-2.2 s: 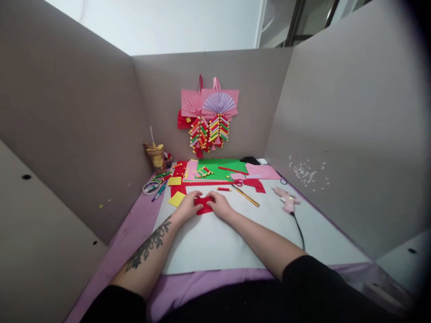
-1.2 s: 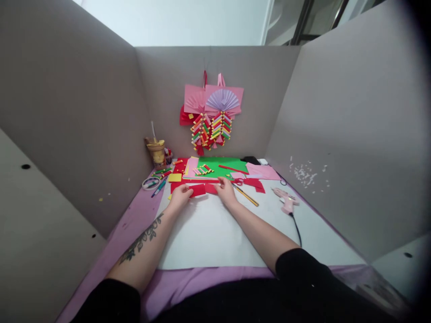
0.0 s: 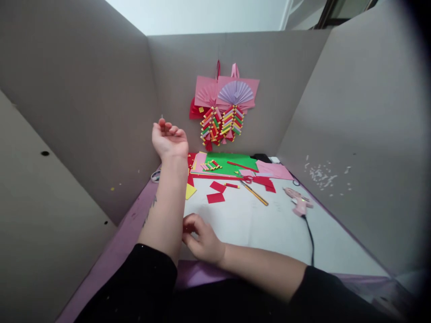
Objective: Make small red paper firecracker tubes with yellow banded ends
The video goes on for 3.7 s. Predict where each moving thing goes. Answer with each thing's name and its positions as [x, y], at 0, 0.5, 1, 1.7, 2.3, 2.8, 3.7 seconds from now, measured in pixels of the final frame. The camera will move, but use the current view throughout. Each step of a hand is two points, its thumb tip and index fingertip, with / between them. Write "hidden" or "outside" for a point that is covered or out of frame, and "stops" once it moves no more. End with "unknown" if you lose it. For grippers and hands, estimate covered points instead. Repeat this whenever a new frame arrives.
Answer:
yellow paper square: [190, 191] [190, 191] [190, 191] [190, 191] [188, 190] [203, 185] [209, 193]
left hand: [157, 124]/[166, 119] [157, 141]/[158, 140] [161, 149]/[161, 148] [165, 151]/[166, 151] [185, 189]/[191, 184] [199, 181]/[198, 182] [204, 190]/[204, 189]
right hand: [184, 233]/[181, 223] [184, 230]/[180, 209] [181, 237]/[179, 221] [178, 245]/[178, 216] [217, 195]/[216, 191] [214, 210]/[212, 195] [212, 199]/[211, 200]

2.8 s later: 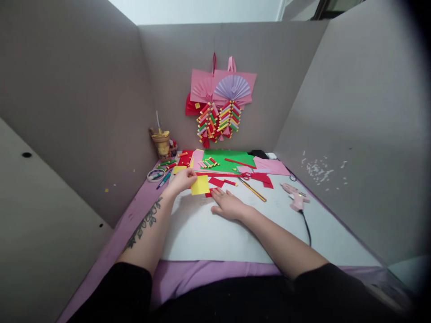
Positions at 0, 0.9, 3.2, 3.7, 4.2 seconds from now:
red paper rectangle: [209, 195] hidden [211, 186] stops
yellow paper square: [200, 185] [206, 192] [209, 195] stops
left hand: [196, 179]/[196, 180] [201, 188]/[201, 188] [204, 199]/[204, 200] stops
right hand: [212, 208]/[210, 193] [210, 197]/[209, 198] unknown

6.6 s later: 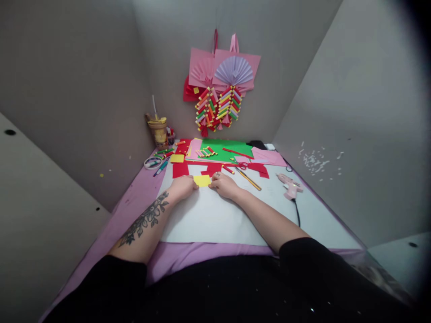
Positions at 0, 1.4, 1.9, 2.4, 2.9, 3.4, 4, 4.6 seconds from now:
yellow craft knife: [249, 179] [223, 182] [222, 184] [221, 186] [221, 184] [220, 184] [218, 186] [208, 191]
right hand: [211, 186]/[209, 188] [228, 183]/[225, 182] [225, 185]/[221, 185] [226, 187]/[222, 187] [226, 185]/[222, 186] [224, 185]/[220, 186] [224, 187]/[220, 188] [212, 191]/[208, 192]

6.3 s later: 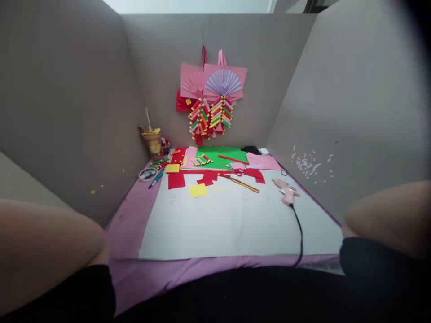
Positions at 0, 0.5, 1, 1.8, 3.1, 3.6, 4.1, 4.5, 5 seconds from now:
yellow craft knife: [242, 184] [242, 184] [242, 184] [242, 184] [242, 184] [242, 184] [242, 184] [242, 184] [232, 177]

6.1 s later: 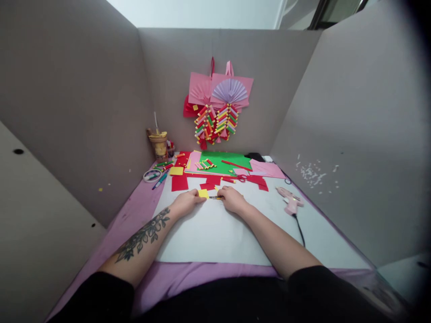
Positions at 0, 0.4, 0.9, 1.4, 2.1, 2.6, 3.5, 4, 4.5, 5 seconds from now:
yellow craft knife: [218, 197] [219, 199] [218, 200] [217, 197] [214, 199] [212, 200] [234, 181] [249, 192] stops
thin yellow paper strip: hidden hidden hidden hidden hidden hidden [197, 202] [207, 205] stops
left hand: [204, 201]/[202, 200] [204, 200]/[203, 201] [196, 199]/[200, 200] [193, 201]/[196, 201] [198, 201]/[200, 203] [196, 201]/[200, 203] [191, 197]/[198, 198] [195, 202]/[197, 203] [201, 197]/[202, 198] unknown
right hand: [223, 197]/[218, 198] [223, 199]/[219, 200] [223, 200]/[219, 201] [221, 196]/[215, 197] [220, 198]/[214, 199] [217, 199]/[212, 201] [239, 184]/[233, 182] [220, 192]/[220, 190] [223, 188]/[218, 188] [213, 186]/[216, 189]

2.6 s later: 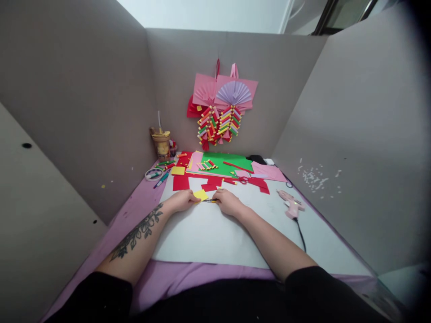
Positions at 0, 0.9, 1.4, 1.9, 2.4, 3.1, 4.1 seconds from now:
red paper rectangle: [209, 188] [209, 188] [209, 188] [209, 188] [209, 183] [228, 170] [203, 175]
yellow craft knife: [213, 201] [235, 182] [250, 194] stops
thin yellow paper strip: hidden [198, 202] [208, 206] stops
right hand: [218, 200]/[213, 201] [240, 186]/[235, 183] [221, 193]/[221, 191] [224, 189]/[220, 189] [214, 187]/[217, 189] [235, 180]/[235, 182] [195, 169]/[195, 173]

